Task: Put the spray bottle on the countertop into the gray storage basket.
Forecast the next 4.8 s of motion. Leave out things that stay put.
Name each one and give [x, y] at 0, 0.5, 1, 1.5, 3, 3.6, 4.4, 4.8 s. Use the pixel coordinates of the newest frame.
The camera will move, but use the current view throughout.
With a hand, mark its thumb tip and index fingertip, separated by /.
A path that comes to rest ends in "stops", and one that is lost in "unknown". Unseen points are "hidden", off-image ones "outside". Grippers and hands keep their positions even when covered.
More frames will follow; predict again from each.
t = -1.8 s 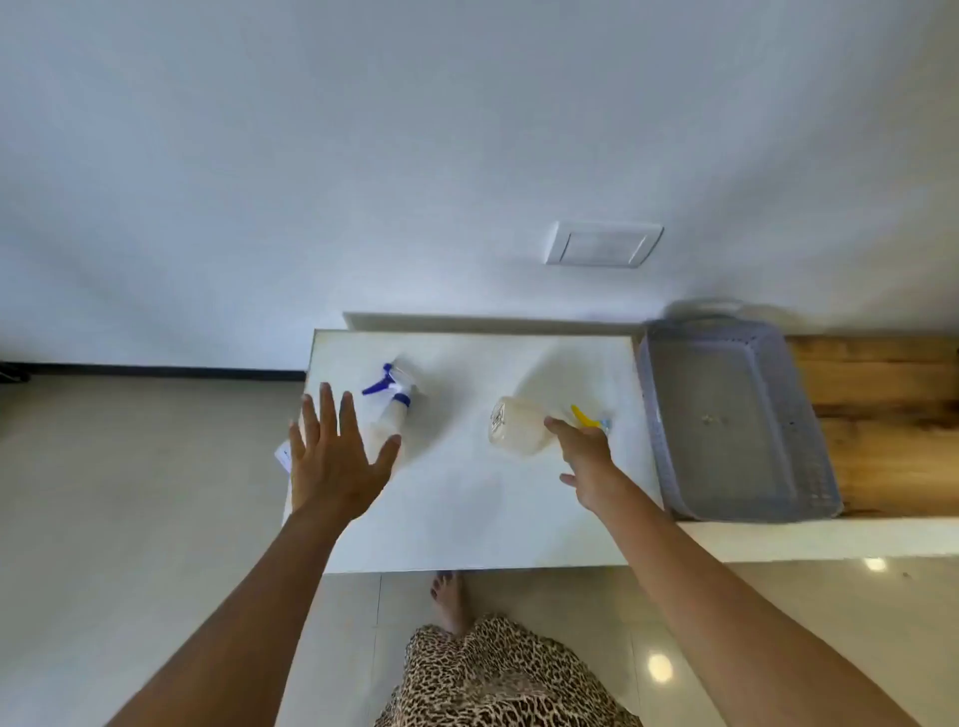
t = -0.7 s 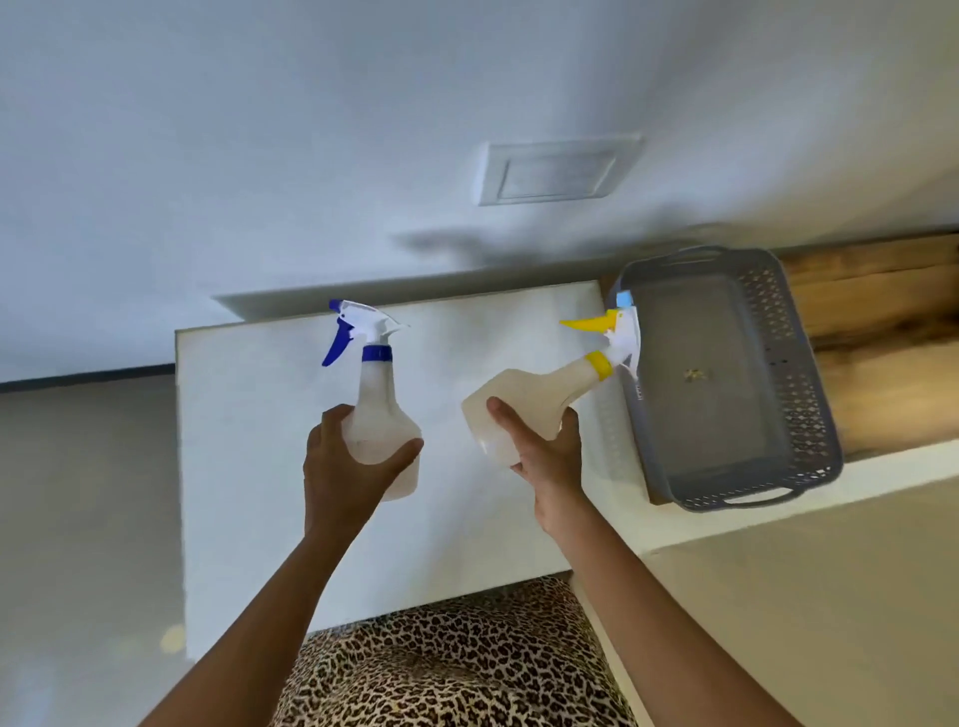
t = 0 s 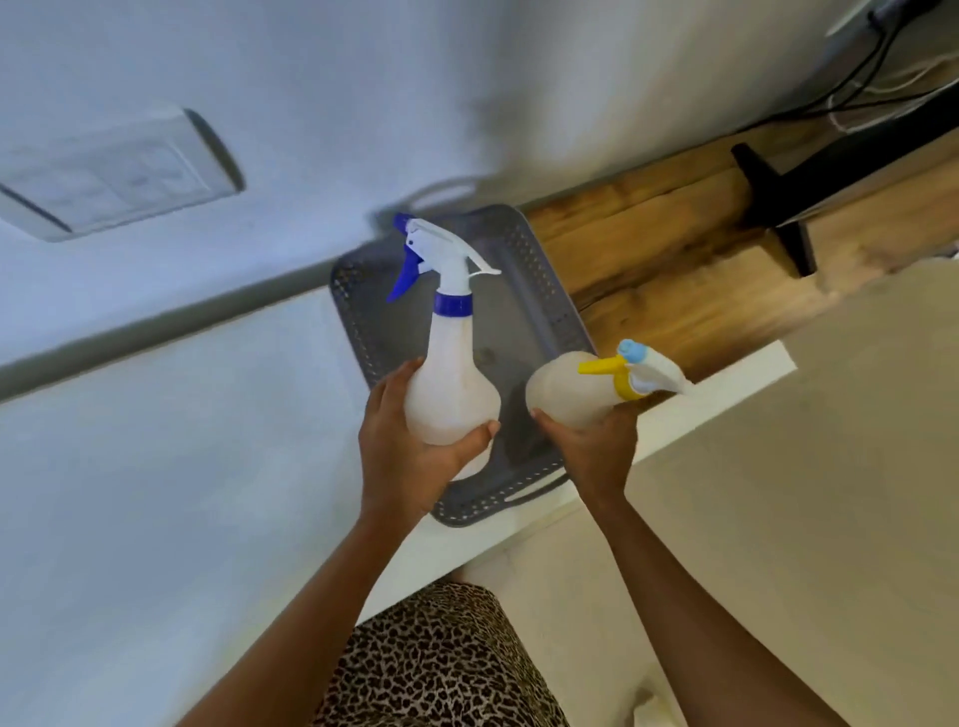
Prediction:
spray bottle with dark blue trigger and collar: [451, 387] [481, 407] [459, 416] [484, 421] [490, 449] stops
spray bottle with yellow trigger and light blue nozzle: [577, 388] [577, 400] [579, 410] stops
spray bottle with yellow trigger and yellow nozzle: [652, 713] [652, 713] [652, 713] [652, 713] [652, 713] [652, 713] outside outside
left hand: [491, 424]/[416, 355] [521, 433]/[451, 379] [506, 449]/[427, 395] [509, 474]/[438, 410] outside outside outside/[613, 723] outside
right hand: [529, 411]/[605, 378] [546, 430]/[612, 388] [495, 468]/[525, 438] [463, 422]/[484, 387] outside outside outside outside

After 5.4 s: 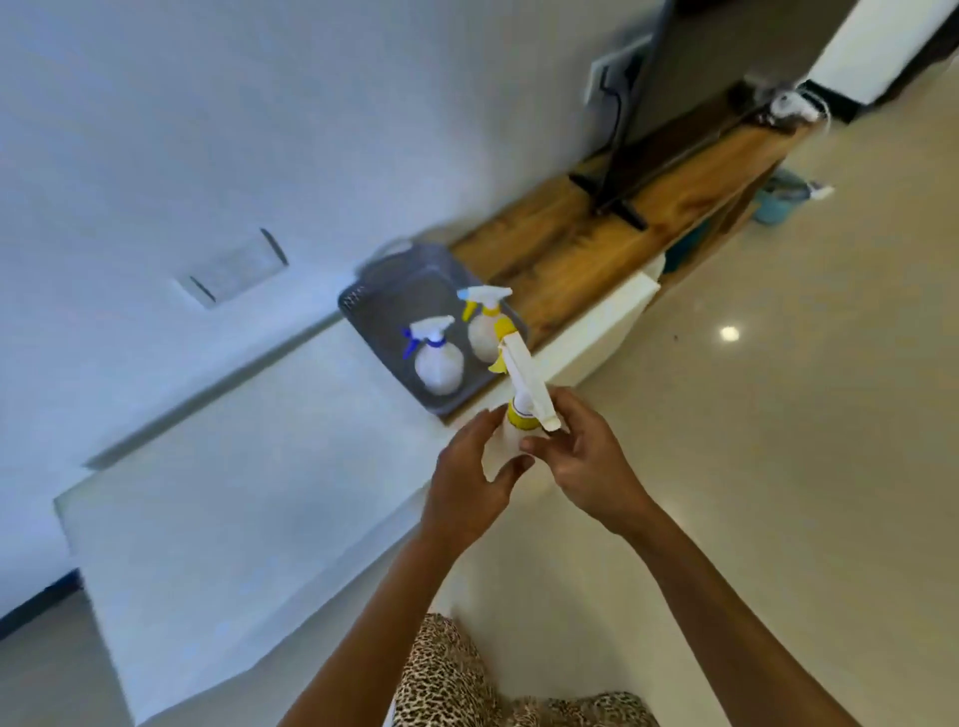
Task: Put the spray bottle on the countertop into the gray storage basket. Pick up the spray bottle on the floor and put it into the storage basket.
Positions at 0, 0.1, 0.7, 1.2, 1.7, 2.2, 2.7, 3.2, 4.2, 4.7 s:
spray bottle with yellow trigger and yellow nozzle: [518, 432] [491, 417] [426, 306] [448, 269] [454, 302] [457, 307] [466, 289] stops
spray bottle with pink trigger and light blue head: hidden hidden hidden hidden hidden hidden hidden [147, 610] [147, 610] [170, 605]
left hand: [530, 459]/[507, 408] [489, 431]/[468, 386] [411, 267]/[376, 240] [369, 229]/[334, 208] [362, 252]/[337, 235] [348, 274]/[319, 259] [251, 370]/[199, 351] outside outside [149, 718]/[140, 717]
right hand: [522, 442]/[519, 401] [472, 420]/[471, 372] [375, 214]/[378, 198] [448, 205]/[444, 201] [456, 251]/[452, 251] [462, 254]/[442, 246] [379, 274]/[360, 252] [54, 573]/[22, 550] [44, 689]/[62, 683] [198, 623]/[207, 600]

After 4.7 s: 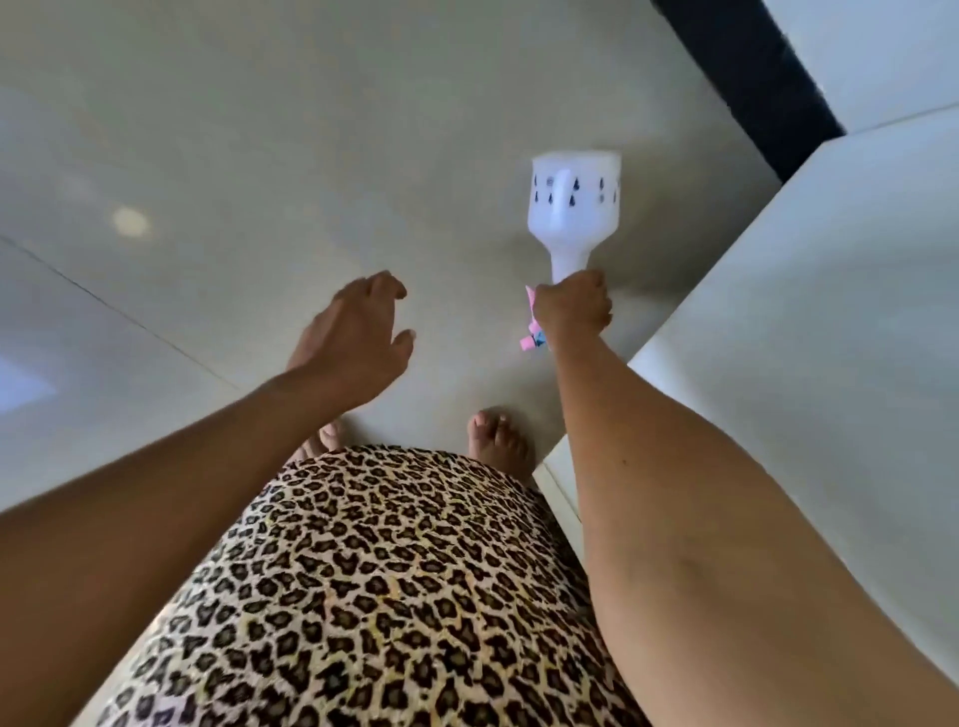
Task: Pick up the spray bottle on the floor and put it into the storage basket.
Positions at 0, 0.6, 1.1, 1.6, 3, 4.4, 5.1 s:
spray bottle with pink trigger and light blue head: [572, 214] [570, 48] hidden hidden hidden hidden hidden
left hand: [410, 326]/[397, 286] [502, 329]/[501, 126] unknown
right hand: [545, 291]/[582, 286] [539, 121]/[559, 212] unknown

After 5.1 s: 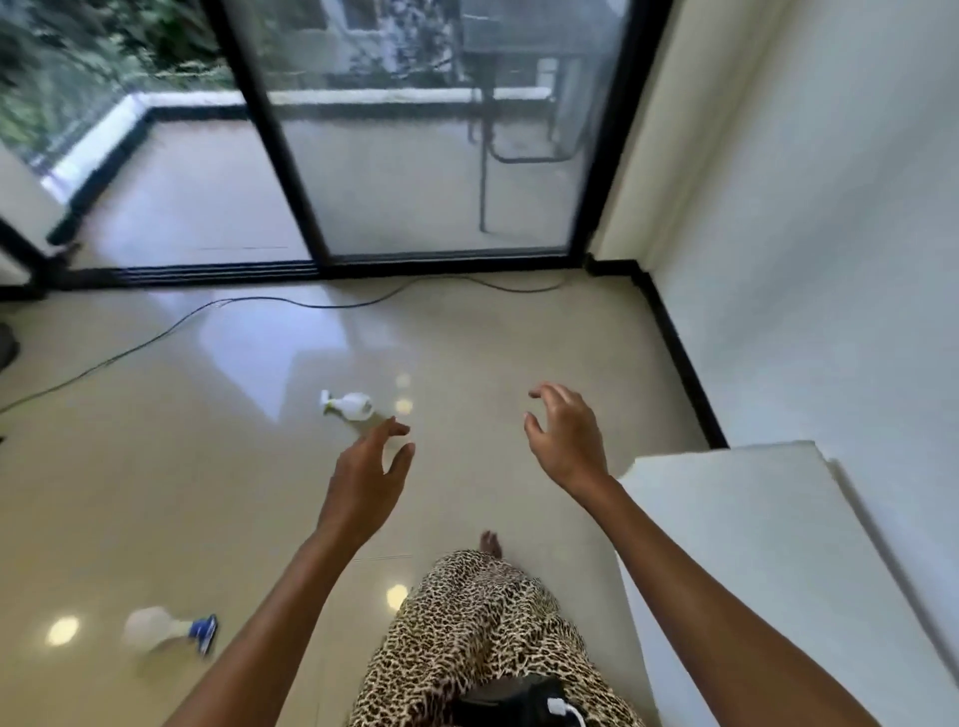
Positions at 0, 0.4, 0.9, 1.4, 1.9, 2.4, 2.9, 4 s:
spray bottle with white head and yellow collar: [352, 406] [352, 406] [352, 406] [352, 406] [356, 416] [300, 408] [187, 461] [190, 564]
spray bottle with blue head and orange label: [157, 628] [157, 628] [157, 628] [157, 628] [157, 628] [157, 628] [157, 628] [138, 646]
left hand: [409, 444]/[406, 427] [288, 364]/[284, 355] [231, 336]/[231, 334] [268, 404]/[268, 404] [299, 446]/[299, 449] [252, 439]/[253, 443] [176, 531]/[178, 534] [175, 646]/[172, 641]
right hand: [532, 415]/[534, 395] [385, 337]/[388, 327] [298, 322]/[302, 319] [308, 380]/[315, 377] [330, 409]/[332, 402] [283, 411]/[285, 403] [162, 474]/[154, 465] [170, 578]/[157, 575]

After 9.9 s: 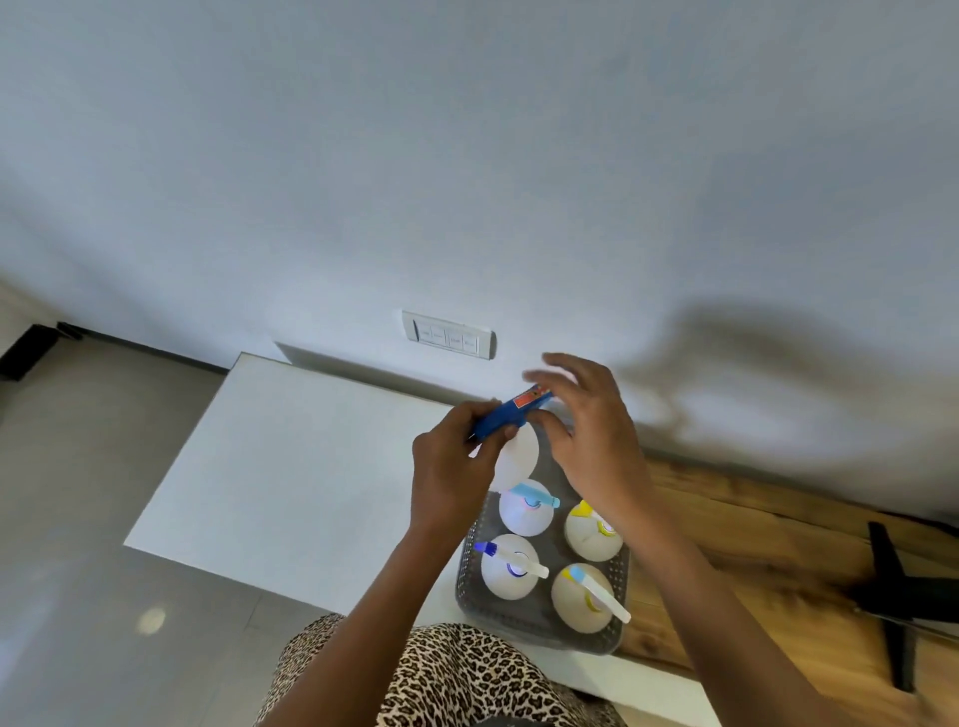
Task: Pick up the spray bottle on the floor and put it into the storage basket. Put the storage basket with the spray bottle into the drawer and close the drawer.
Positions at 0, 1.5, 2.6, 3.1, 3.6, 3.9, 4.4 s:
gray storage basket: [550, 534] [550, 534] [550, 534] [550, 534] [546, 515] [545, 515] [526, 500]
left hand: [509, 427]/[497, 405] [453, 487]/[460, 475] [485, 426]/[490, 418] [573, 363]/[564, 386] [565, 419]/[562, 425] [546, 413]/[548, 423] [456, 412]/[466, 418]
right hand: [540, 403]/[538, 376] [547, 436]/[541, 429] [596, 524]/[609, 509] [575, 642]/[587, 645] [536, 617]/[548, 617] [539, 619]/[554, 613] [591, 598]/[598, 591]

